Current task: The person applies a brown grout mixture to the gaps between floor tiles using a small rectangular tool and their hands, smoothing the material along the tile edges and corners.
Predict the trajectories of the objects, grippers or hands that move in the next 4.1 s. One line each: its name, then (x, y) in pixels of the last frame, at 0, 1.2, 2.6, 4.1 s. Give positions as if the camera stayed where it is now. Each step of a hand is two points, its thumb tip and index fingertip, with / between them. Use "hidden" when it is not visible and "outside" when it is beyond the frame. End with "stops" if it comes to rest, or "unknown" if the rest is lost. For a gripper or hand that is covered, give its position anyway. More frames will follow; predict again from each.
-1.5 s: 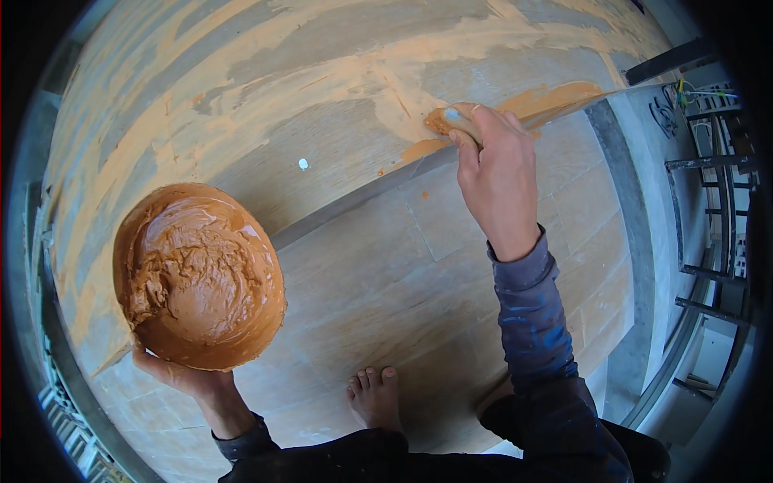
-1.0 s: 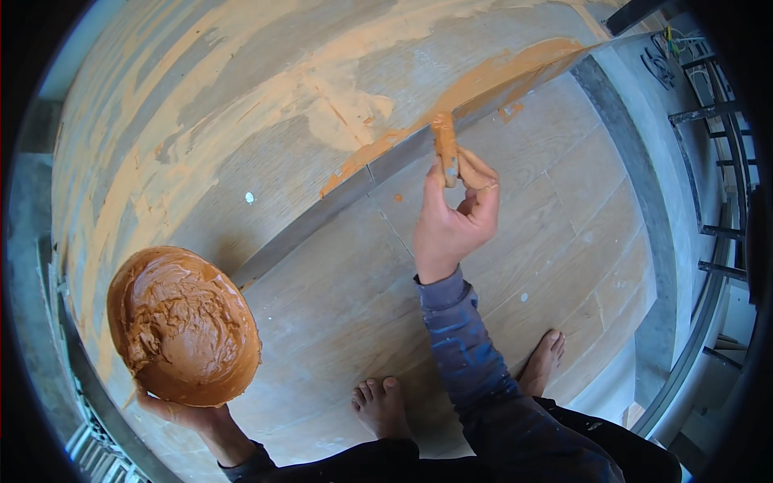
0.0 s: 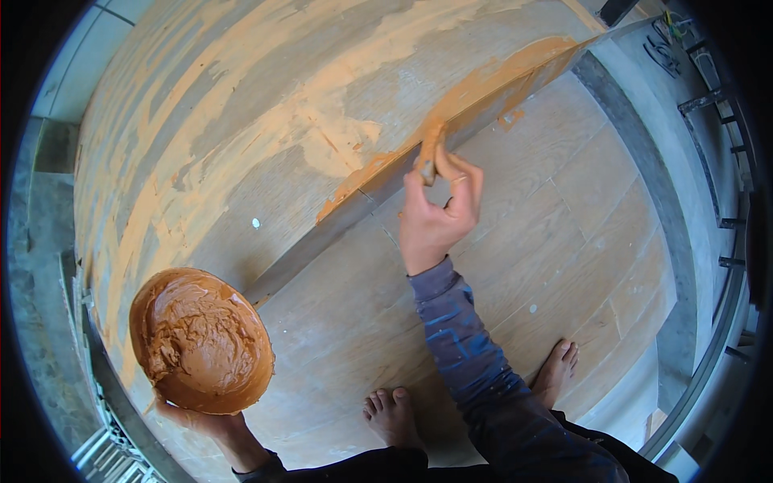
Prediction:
round bowl of brown grout: (202, 342) (217, 335) (217, 348) (246, 354)
small rectangular grout spreader: (431, 152) (490, 156) (341, 299) (388, 238)
left hand: (153, 394)/(159, 360) (167, 395)/(169, 357) (157, 400)/(166, 355) (178, 398)/(189, 355)
right hand: (421, 173)/(444, 150) (476, 178)/(493, 153) (349, 331)/(350, 296) (381, 242)/(395, 235)

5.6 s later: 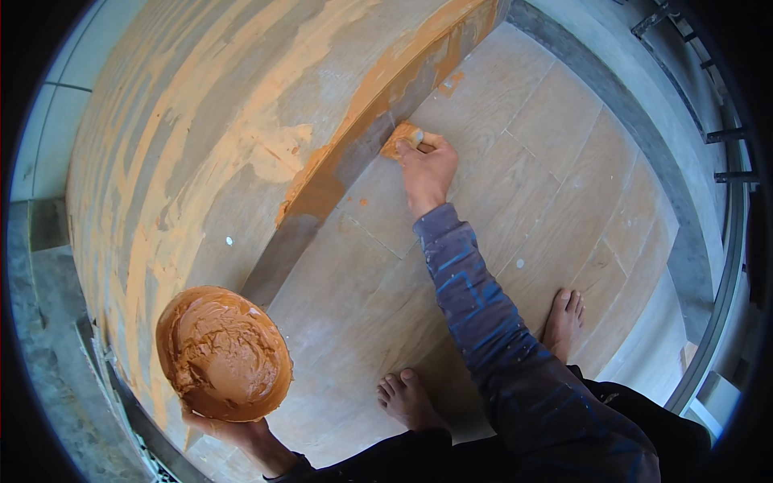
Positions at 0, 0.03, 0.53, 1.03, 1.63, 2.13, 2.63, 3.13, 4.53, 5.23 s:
round bowl of brown grout: (223, 354) (224, 352) (223, 346) (241, 333) (229, 353) (209, 363) (195, 392) (185, 403) (192, 466) (196, 455)
small rectangular grout spreader: (403, 141) (399, 137) (422, 134) (409, 95) (369, 123) (306, 188) (237, 275) (218, 293) (241, 368) (221, 356)
left hand: (180, 401)/(182, 372) (181, 400)/(183, 371) (190, 400)/(182, 374) (192, 386)/(191, 357) (184, 409)/(184, 378) (164, 418)/(168, 383) (165, 443)/(165, 414) (160, 453)/(160, 423) outside outside/(183, 474)
right hand: (396, 142)/(406, 137) (393, 135)/(403, 130) (414, 140)/(425, 135) (401, 96)/(413, 89) (372, 135)/(377, 111) (319, 199)/(317, 162) (255, 290)/(233, 270) (233, 307)/(207, 295) (236, 366)/(242, 356) (211, 365)/(216, 349)

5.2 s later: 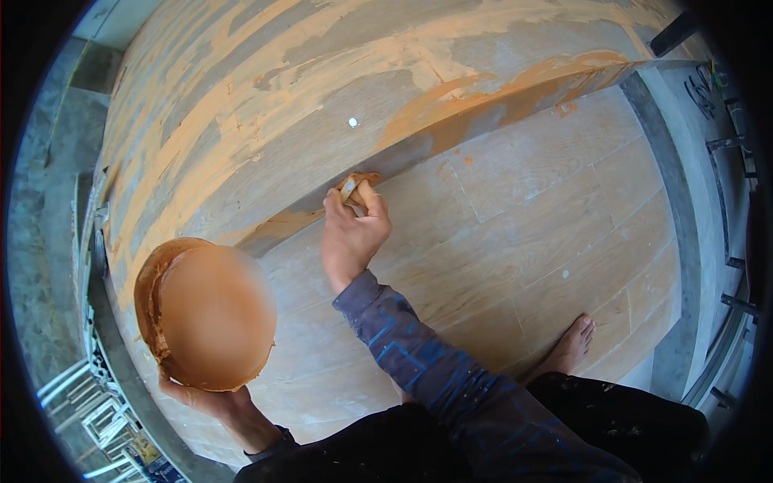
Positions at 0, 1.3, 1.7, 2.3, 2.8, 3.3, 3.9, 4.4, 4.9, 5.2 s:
round bowl of brown grout: (205, 314) (212, 326) (208, 337) (202, 323) (197, 313) (214, 300) (236, 290) (231, 296) (238, 290) (227, 302)
small rectangular grout spreader: (355, 188) (403, 201) (352, 245) (391, 194) (396, 140) (452, 122) (489, 139) (390, 186) (424, 164) (459, 144)
left hand: (159, 369)/(164, 337) (166, 379)/(169, 342) (163, 389)/(165, 354) unknown
right hand: (333, 193)/(351, 179) (396, 221)/(408, 191) (337, 258)/(344, 247) (385, 211)/(392, 194) (392, 168)/(388, 163) (460, 141)/(462, 108) (481, 135)/(495, 140) (384, 199)/(408, 184) (422, 180)/(439, 147) (443, 161)/(469, 145)

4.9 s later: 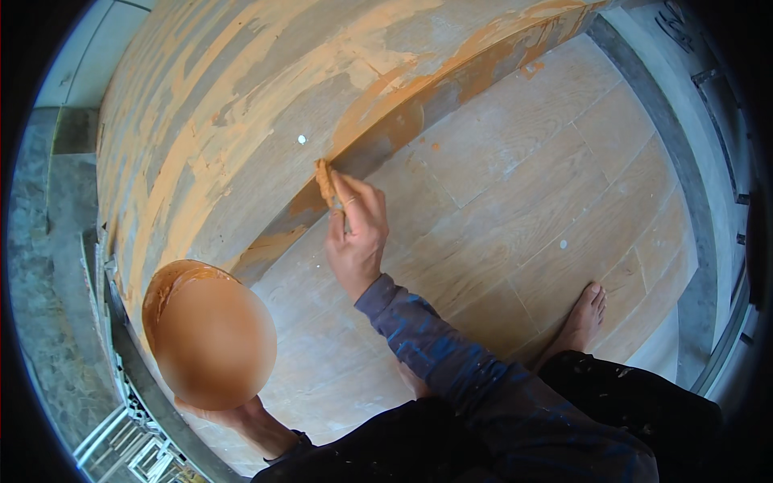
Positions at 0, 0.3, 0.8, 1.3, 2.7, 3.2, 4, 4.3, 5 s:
round bowl of brown grout: (209, 333) (202, 344) (197, 359) hidden (177, 380) (170, 387) (167, 360) (172, 355) (176, 361)
small rectangular grout spreader: (330, 191) (352, 163) (267, 254) (263, 248) (212, 280) (190, 267) (212, 285) (186, 280) (206, 306)
left hand: (174, 384)/(173, 353) (172, 391)/(170, 360) (169, 404)/(170, 373) unknown
right hand: (335, 206)/(337, 171) (344, 184)/(358, 163) (286, 269)/(280, 259) (271, 263)/(261, 239) (210, 284)/(206, 284) (199, 274)/(185, 263) (204, 285)/(217, 285) (179, 289)/(187, 288) (213, 313)/(203, 300)

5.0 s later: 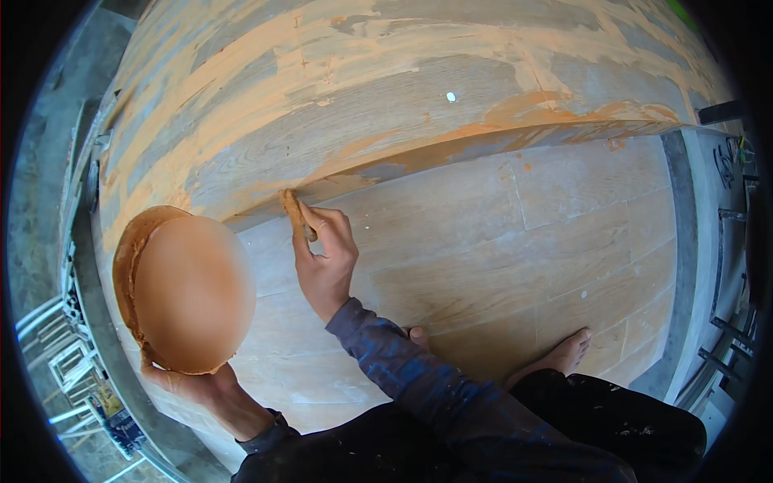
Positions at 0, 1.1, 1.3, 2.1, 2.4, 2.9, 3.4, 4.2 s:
round bowl of brown grout: (184, 290) (291, 235) (271, 229) (380, 206) (400, 176) (400, 191) (427, 190) (500, 200)
small rectangular grout spreader: (297, 215) (423, 198) (533, 145) (576, 167) (567, 179) (565, 186) (579, 190) (600, 197)
left hand: (140, 352)/(144, 317) (267, 288)/(256, 250) (242, 291)/(225, 250) (394, 298)/(337, 227) (422, 263)/(361, 193) (412, 277)/(358, 202) (457, 279)/(385, 201) (546, 270)/(488, 200)
right hand: (300, 231)/(302, 203) (425, 213)/(435, 191) (531, 164)/(538, 139) (564, 178)/(587, 166) (555, 194)/(577, 180) (555, 201)/(573, 191) (538, 220)/(535, 216) (592, 211)/(605, 202)

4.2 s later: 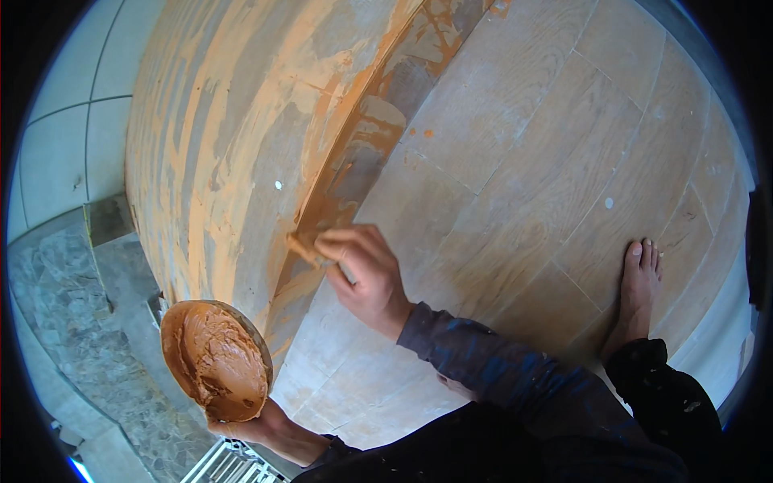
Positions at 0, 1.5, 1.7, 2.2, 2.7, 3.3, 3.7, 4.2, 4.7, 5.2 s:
round bowl of brown grout: (216, 360) (178, 383) (136, 364) hidden hidden hidden hidden hidden hidden hidden
small rectangular grout spreader: (309, 250) (502, 280) hidden hidden hidden hidden hidden hidden hidden hidden
left hand: (204, 406)/(199, 375) (162, 431)/(164, 402) (129, 422)/(128, 393) unknown
right hand: (331, 260)/(323, 244) (517, 277)/(497, 236) unknown

